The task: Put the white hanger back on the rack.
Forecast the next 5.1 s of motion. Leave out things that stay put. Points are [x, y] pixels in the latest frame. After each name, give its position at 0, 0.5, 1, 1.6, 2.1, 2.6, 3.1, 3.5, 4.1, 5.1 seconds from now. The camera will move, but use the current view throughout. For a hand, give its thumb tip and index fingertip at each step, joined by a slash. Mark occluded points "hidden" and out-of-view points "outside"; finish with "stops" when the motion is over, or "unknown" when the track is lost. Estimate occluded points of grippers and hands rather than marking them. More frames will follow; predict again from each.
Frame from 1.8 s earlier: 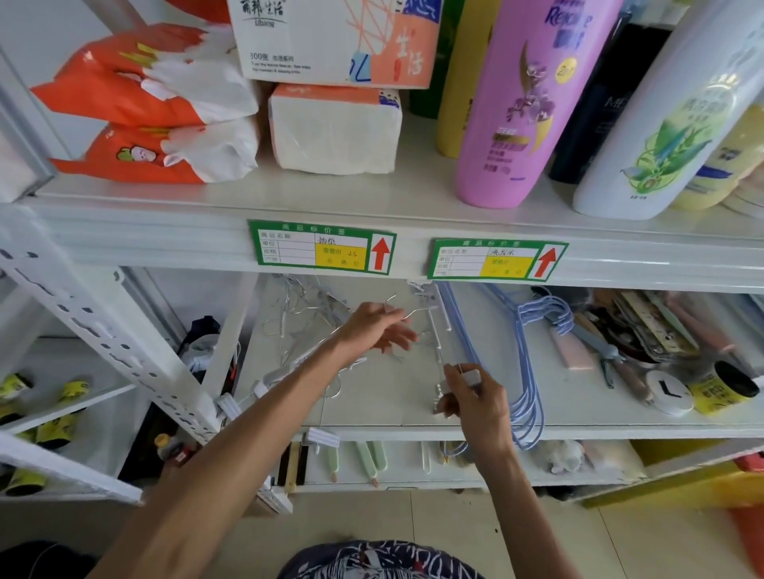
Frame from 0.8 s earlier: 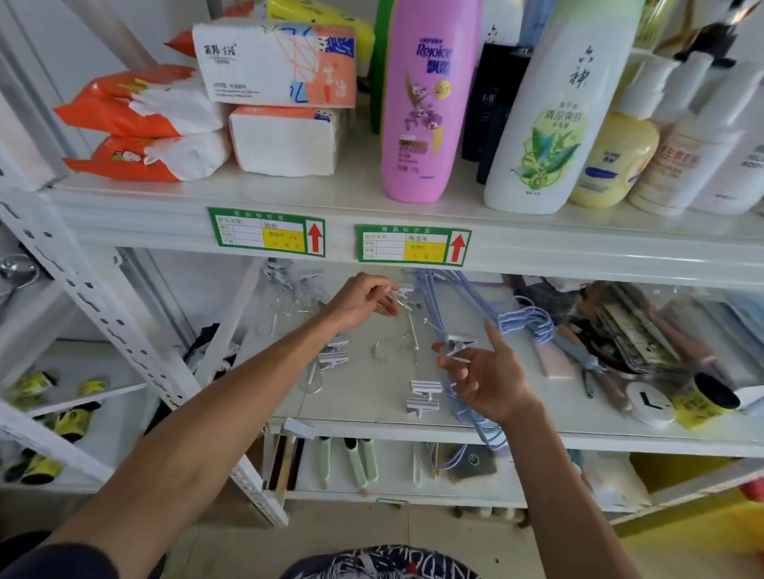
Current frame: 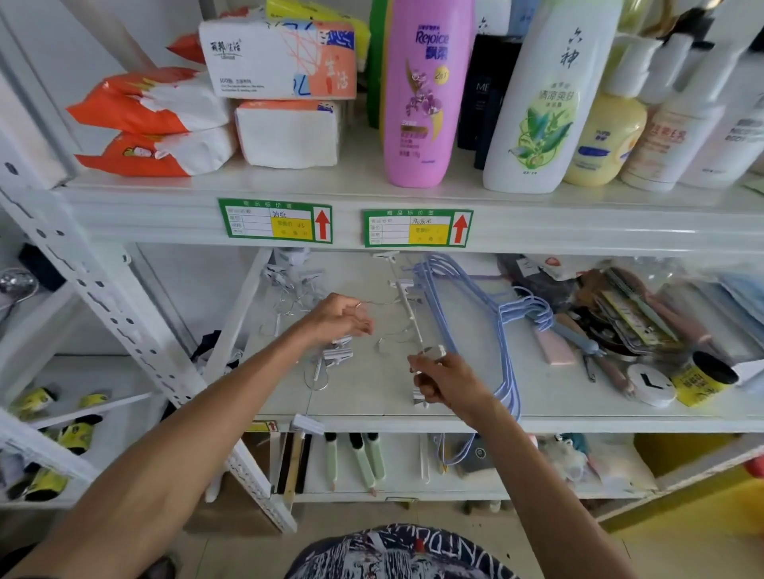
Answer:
white clip hanger: [413, 320] [420, 327] [419, 332] [413, 333] [401, 333] [419, 332] [420, 328] stops
left hand: [359, 325]/[364, 315] [387, 329]/[384, 338] [383, 340]/[380, 348] [378, 338]/[377, 338] [364, 326]/[370, 326] [379, 328]/[386, 332] [376, 326]/[382, 330] [359, 335]/[361, 340] [278, 363]/[271, 366] [280, 349]/[290, 360]
right hand: [410, 359]/[415, 371] [418, 369]/[442, 375] [430, 377]/[441, 374] [410, 377]/[420, 371] [393, 348]/[405, 370] [413, 361]/[422, 373] [413, 360]/[430, 356] [426, 359]/[430, 346] [294, 382]/[328, 383] [328, 356]/[335, 357]

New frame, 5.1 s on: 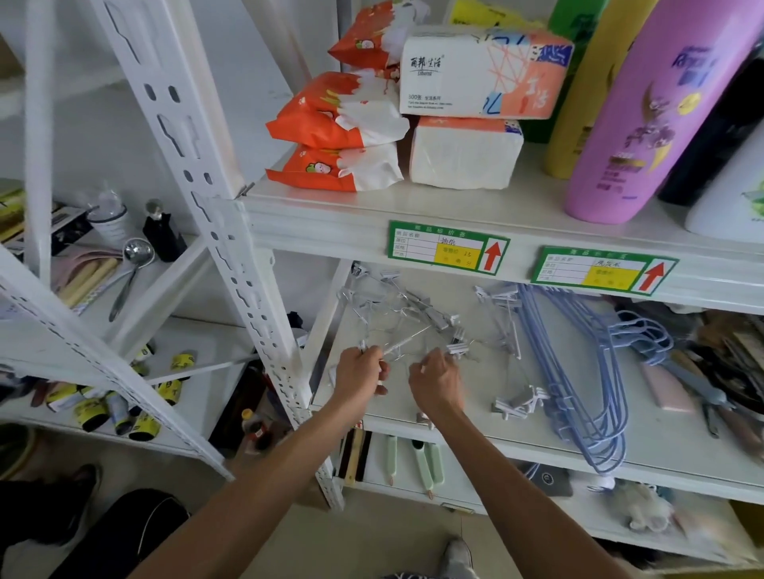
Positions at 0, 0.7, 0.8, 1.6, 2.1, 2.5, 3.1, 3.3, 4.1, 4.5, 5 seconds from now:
white clip hanger: [427, 340] [397, 351] [398, 350] [385, 329] [388, 339] [416, 343] [426, 347] [425, 348] hidden hidden hidden
white clip hanger: [394, 346] [390, 353] [391, 352] [364, 349] [375, 363] [391, 351] [387, 362] [386, 362] [390, 357] [385, 348] [387, 347]
left hand: [378, 354]/[387, 366] [377, 375]/[367, 383] [363, 370]/[355, 362] [361, 362]/[355, 368] [386, 376]/[381, 381] [385, 361]/[379, 369] [372, 364]/[380, 373] [369, 353]/[368, 351] [387, 372]/[371, 353] [380, 355]/[374, 351] [385, 353]/[382, 350]
right hand: [420, 365]/[426, 366] [404, 375]/[396, 380] [408, 373]/[395, 376] [387, 341]/[375, 341] [396, 356]/[384, 353] [412, 362]/[400, 369] [417, 372]/[412, 379] [418, 380]/[419, 387] [405, 375]/[403, 390] [427, 397]/[439, 399] [402, 378]/[415, 388]

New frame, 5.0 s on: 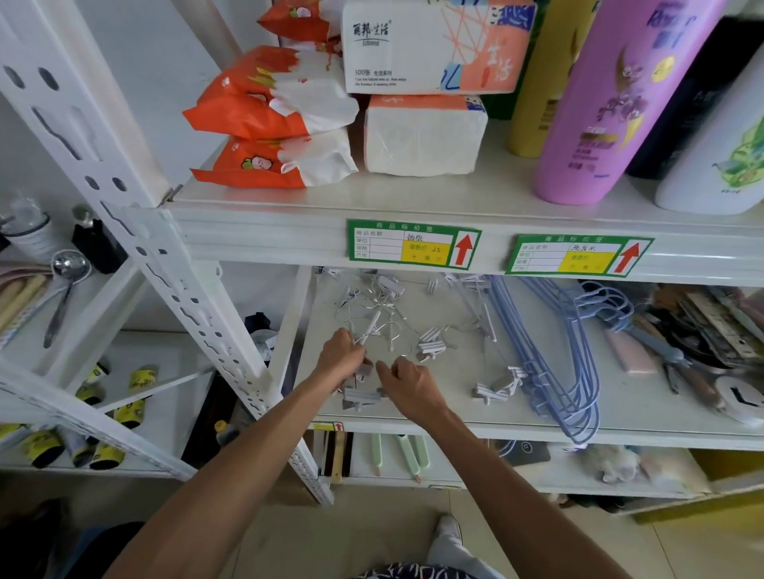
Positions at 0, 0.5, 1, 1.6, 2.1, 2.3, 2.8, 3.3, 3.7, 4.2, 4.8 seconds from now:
white clip hanger: hidden [426, 320] [409, 274] [410, 267] [433, 260] [434, 286] [447, 327] [486, 322] [491, 311] [491, 320] [490, 330]
white clip hanger: [362, 343] [352, 346] [345, 353] [347, 350] [347, 346] [352, 334] hidden hidden hidden hidden hidden
left hand: [359, 349]/[356, 347] [353, 355]/[350, 360] [338, 367]/[337, 371] [338, 371]/[335, 374] [338, 361]/[337, 361] [345, 353]/[341, 348] [394, 303]/[398, 317] [440, 317]/[440, 315] [443, 255]/[455, 263] [444, 318]/[450, 325] [446, 331]/[445, 336]
right hand: [380, 374]/[394, 383] [422, 344]/[423, 358] [413, 307]/[414, 295] [424, 284]/[421, 284] [437, 282]/[439, 270] [449, 312]/[448, 324] [460, 365]/[464, 392] [508, 334]/[486, 360] [545, 289]/[501, 310] [496, 336]/[491, 346] [496, 350]/[498, 345]

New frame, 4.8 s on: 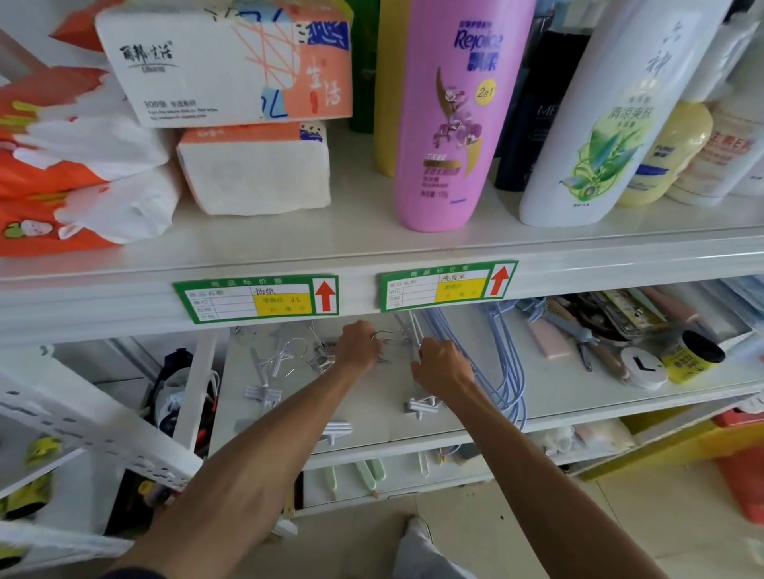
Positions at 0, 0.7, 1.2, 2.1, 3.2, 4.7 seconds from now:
white clip hanger: [270, 380] [270, 380] [313, 368] [351, 351] [398, 340] [403, 348]
left hand: [374, 347]/[373, 352] [317, 333]/[316, 324] [277, 368]/[284, 367] [329, 330]/[342, 326] [357, 341]/[358, 337] [305, 337]/[301, 322]
right hand: [421, 361]/[424, 355] [416, 367]/[419, 357] [322, 376]/[340, 353] [376, 390]/[374, 408] [388, 383]/[418, 361] [369, 368]/[376, 352]

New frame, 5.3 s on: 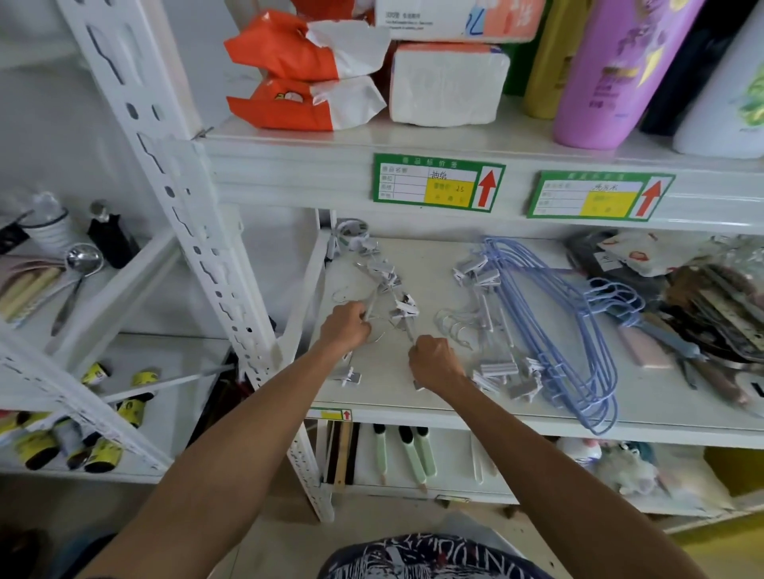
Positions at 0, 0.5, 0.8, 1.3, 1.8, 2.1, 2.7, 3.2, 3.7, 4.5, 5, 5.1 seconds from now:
white clip hanger: [409, 337] [407, 313] [404, 315] [397, 334] [386, 335] [395, 300] [403, 277] [413, 257] [437, 283] [529, 330] [509, 310] [506, 310]
white clip hanger: [364, 316] [370, 310] [364, 310] [367, 318] [370, 330] [370, 331] [364, 327] [368, 323] stops
left hand: [364, 328]/[362, 327] [375, 307]/[374, 304] [372, 314]/[368, 310] [372, 325]/[360, 334] [394, 341]/[392, 347] [377, 350]/[374, 349] [366, 345]/[359, 339] [374, 328]/[363, 327] [383, 318]/[368, 317] [481, 305]/[497, 296] [467, 256]/[482, 280] [456, 268]/[473, 289]
right hand: [421, 350]/[422, 356] [407, 331]/[403, 342] [406, 331]/[404, 344] [394, 354]/[397, 368] [378, 350]/[375, 369] [406, 300]/[422, 304] [415, 271]/[422, 291] [432, 267]/[436, 275] [457, 309]/[464, 310] [592, 337]/[592, 355] [545, 300]/[528, 324] [503, 314]/[502, 347]

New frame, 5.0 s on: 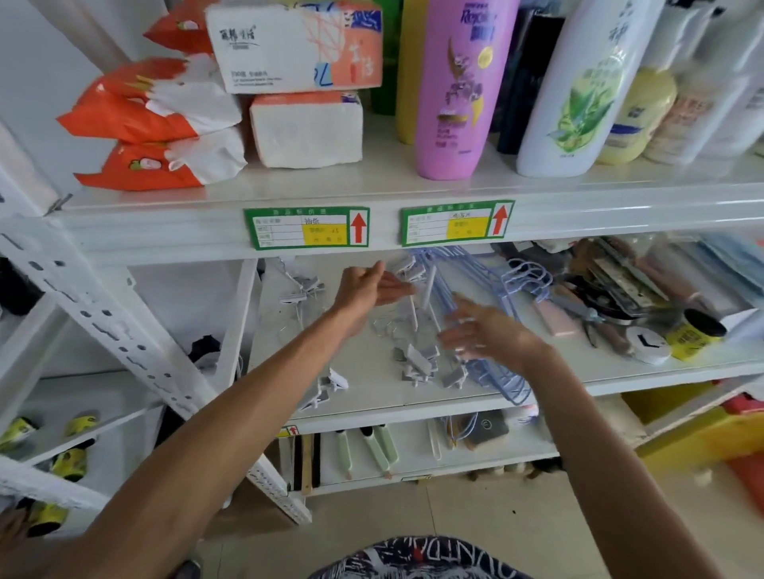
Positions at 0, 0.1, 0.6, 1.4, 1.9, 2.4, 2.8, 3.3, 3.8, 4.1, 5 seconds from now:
white clip hanger: [310, 334] [310, 334] [310, 334] [310, 334] [310, 334] [310, 334] [310, 334] [310, 334] [298, 331] [300, 321] [311, 325]
white clip hanger: hidden hidden hidden hidden hidden hidden [332, 347] [332, 347] [327, 341] [323, 343] [335, 319]
left hand: [383, 265]/[400, 285] [377, 276]/[395, 292] [377, 318]/[380, 317] [389, 312]/[386, 309] [393, 316]/[393, 307] [387, 316]/[387, 308] [387, 318]/[384, 310] [319, 329]/[283, 325] [298, 348]/[299, 353] [305, 328]/[312, 332] [313, 332]/[320, 342]
right hand: [453, 299]/[444, 321] [417, 319]/[423, 347] [418, 336]/[424, 347] [416, 326]/[428, 330] [433, 333]/[437, 343] [426, 336]/[442, 340] [442, 336]/[454, 343] [396, 349]/[402, 351] [343, 376]/[346, 379] [334, 365]/[343, 374] [347, 344]/[357, 357]

